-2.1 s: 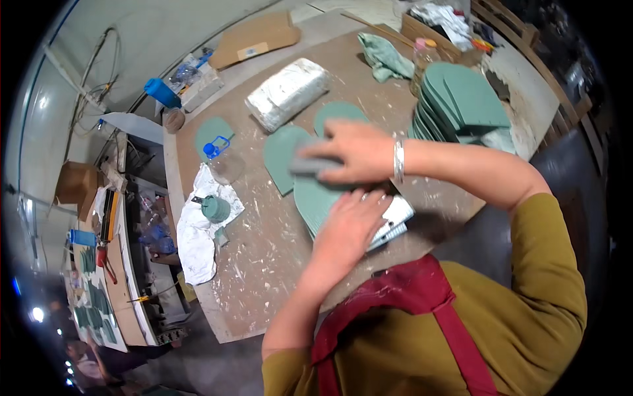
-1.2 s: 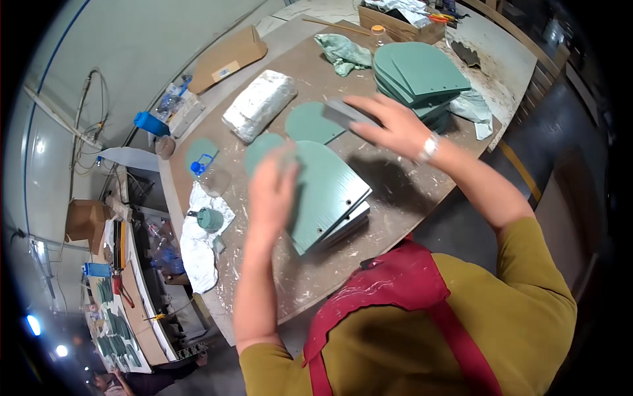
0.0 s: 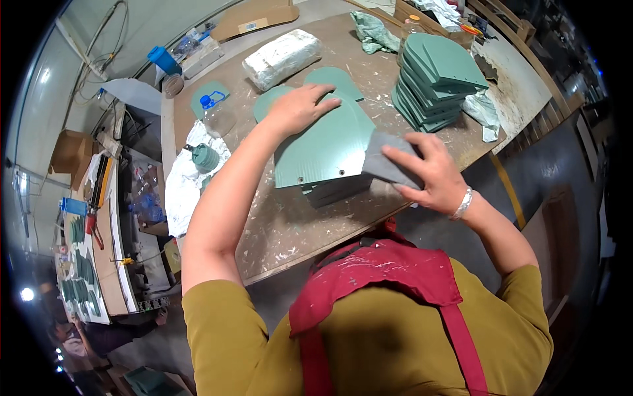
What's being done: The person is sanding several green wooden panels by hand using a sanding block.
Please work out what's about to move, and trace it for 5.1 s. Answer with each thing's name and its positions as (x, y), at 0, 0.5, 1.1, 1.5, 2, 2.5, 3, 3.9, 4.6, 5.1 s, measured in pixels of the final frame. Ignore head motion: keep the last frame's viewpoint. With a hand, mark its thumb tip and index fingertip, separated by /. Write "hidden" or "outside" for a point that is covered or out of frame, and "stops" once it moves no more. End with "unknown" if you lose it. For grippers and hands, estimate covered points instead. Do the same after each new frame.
gray sanding block: (394, 161) (352, 155) (280, 185) (323, 55) (356, 82) (295, 38) (345, 71) (379, 118) (286, 69) (401, 126)
green arched wooden panel: (321, 142) (320, 141) (317, 138) (321, 141) (280, 128) (302, 118) (305, 135) (322, 147) (299, 155) (313, 79)
left hand: (334, 99)/(329, 86) (324, 105)/(314, 77) (375, 166)/(359, 132) (359, 170)/(356, 134) (235, 132)/(243, 125) (287, 135)/(276, 120) (258, 146)/(263, 142) (313, 121)/(304, 98) (265, 142)/(256, 132) (289, 70)/(280, 67)
right hand: (400, 188)/(388, 150) (365, 178)/(347, 136) (289, 178)/(269, 171) (328, 58)/(324, 47) (370, 74)/(356, 79) (298, 60)/(291, 38) (350, 74)/(346, 57) (388, 135)/(376, 104) (288, 81)/(289, 65) (403, 129)/(404, 115)

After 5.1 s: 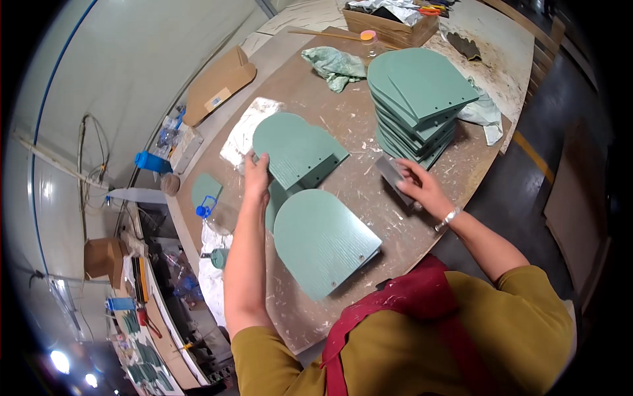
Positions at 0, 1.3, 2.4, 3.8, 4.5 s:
gray sanding block: (396, 179) (363, 162) (320, 277) stops
green arched wooden panel: (293, 148) (307, 153) stops
green arched wooden panel: (324, 241) (324, 241) (321, 228) (325, 224) (324, 223)
left hand: (264, 153)/(256, 149) (276, 192)/(271, 189) (281, 204)/(283, 191) (294, 196)/(302, 191) (291, 198)/(304, 191)
right hand: (397, 186)/(396, 162) (369, 174)/(362, 145) (339, 288)/(302, 263) (339, 294)/(302, 273) (336, 294)/(301, 271)

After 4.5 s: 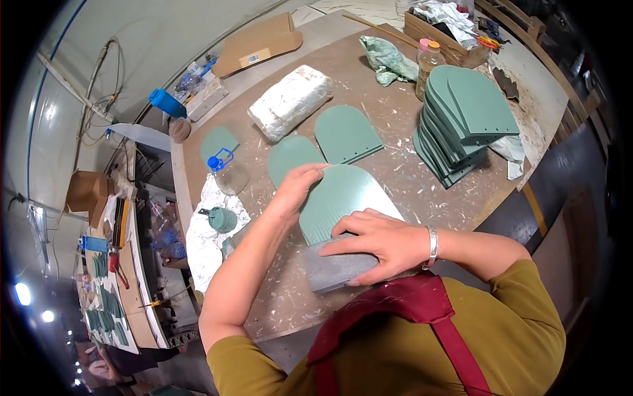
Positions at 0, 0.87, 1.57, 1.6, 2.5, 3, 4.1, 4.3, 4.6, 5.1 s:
gray sanding block: (340, 263) (365, 170) (331, 171) (329, 160) (291, 179) (285, 232) (389, 257) (365, 259) (385, 312) (401, 286)
green arched wooden panel: (346, 208) (348, 214) (359, 217) (361, 216) (351, 213) (352, 215) (351, 203) (347, 206) (353, 203) (346, 201)
left hand: (321, 173)/(334, 170) (372, 254)/(379, 230) (385, 262)/(391, 234) (386, 262)/(392, 234) (393, 257)/(395, 224) (393, 249)/(404, 220) (349, 164)/(328, 167) (344, 168)/(323, 171) (344, 164)/(325, 170) (328, 161)/(319, 166)
right hand: (356, 282)/(324, 252) (375, 191)/(361, 157) (340, 165)/(333, 142) (338, 170)/(332, 148) (302, 188)/(293, 172) (303, 241)/(281, 232) (411, 271)/(382, 256) (386, 269)/(359, 251) (406, 322)/(379, 311) (419, 300)/(395, 273)

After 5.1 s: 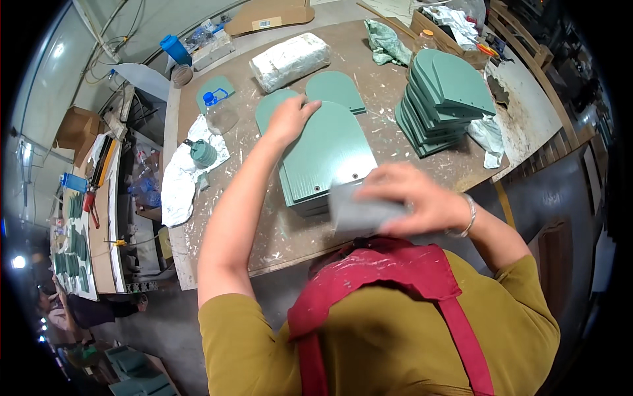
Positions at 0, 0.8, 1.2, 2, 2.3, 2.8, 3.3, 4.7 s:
gray sanding block: (366, 209) (384, 102) (333, 143) (379, 127) (368, 131) (369, 133) (358, 98) (257, 105)
green arched wooden panel: (327, 151) (308, 103) (283, 136) (306, 164) (304, 160) (334, 146) (316, 156) (314, 145)
left hand: (318, 103)/(309, 109) (255, 59)/(264, 69) (239, 95)/(257, 92) (280, 119)/(273, 126) (276, 109)/(272, 121) (316, 116)/(309, 114) (298, 119)/(278, 101) (345, 185)/(351, 165)
right hand: (383, 230)/(361, 193) (387, 118)/(390, 84) (348, 151)/(333, 123) (389, 138)/(382, 112) (378, 148)/(370, 113) (390, 149)/(374, 123) (366, 104)/(361, 86) (272, 115)/(256, 102)

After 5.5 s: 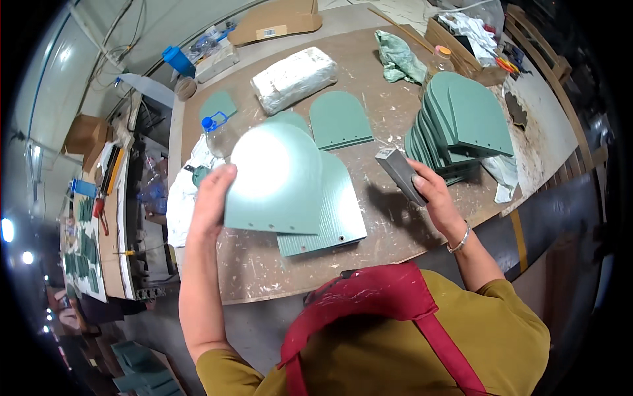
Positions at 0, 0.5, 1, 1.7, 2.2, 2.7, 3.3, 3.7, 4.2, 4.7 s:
gray sanding block: (403, 176) (411, 177) (405, 156) (373, 202) (351, 134) (275, 190) (263, 177) (277, 159) (388, 163) (404, 164)
green arched wooden panel: (276, 180) (278, 129) (278, 143) stops
green arched wooden panel: (328, 206) (328, 206) (328, 206) (315, 201) (315, 208) (309, 220) (315, 214) (316, 207) (316, 197) (316, 197)
left hand: (234, 165)/(244, 172) (248, 129)/(255, 133) (271, 141)/(267, 135) (329, 148)/(320, 145) (315, 156)/(303, 138) (355, 236)/(357, 208) (357, 232)/(358, 206) (354, 234)/(357, 207) (365, 232)/(350, 200) (362, 222)/(356, 199)
right hand: (415, 179)/(403, 163) (424, 180)/(415, 165) (416, 157)/(410, 136) (388, 222)/(374, 192) (353, 140)/(353, 122) (284, 204)/(269, 181) (278, 196)/(267, 181) (280, 171)/(283, 153) (395, 176)/(394, 150) (414, 167)/(407, 151)

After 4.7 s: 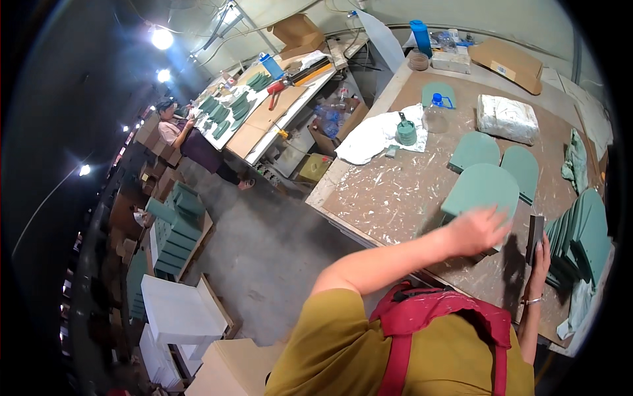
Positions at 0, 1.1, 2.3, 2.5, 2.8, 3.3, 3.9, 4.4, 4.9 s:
gray sanding block: (535, 239) (506, 245) (523, 174) (515, 178) (495, 168) (489, 170) (483, 165) (470, 167) (533, 233)
green arched wooden panel: (481, 200) (483, 217) (483, 213) (485, 214) (484, 215) (482, 215) (483, 217) (482, 218) (478, 217)
left hand: (497, 241)/(508, 220) (494, 197)/(498, 174) (471, 269)/(500, 234) (476, 272)/(503, 236) (478, 273)/(503, 237) (479, 272)/(503, 235) (479, 269)/(502, 247) (482, 268)/(501, 247) (467, 203)/(448, 191)
right hand: (539, 246)/(542, 232) (500, 264)/(510, 237) (524, 179)/(528, 176) (515, 186)/(519, 176) (495, 178)/(499, 166) (491, 179)/(493, 164) (479, 183)/(478, 167) (477, 186)/(474, 168) (538, 238)/(537, 223)

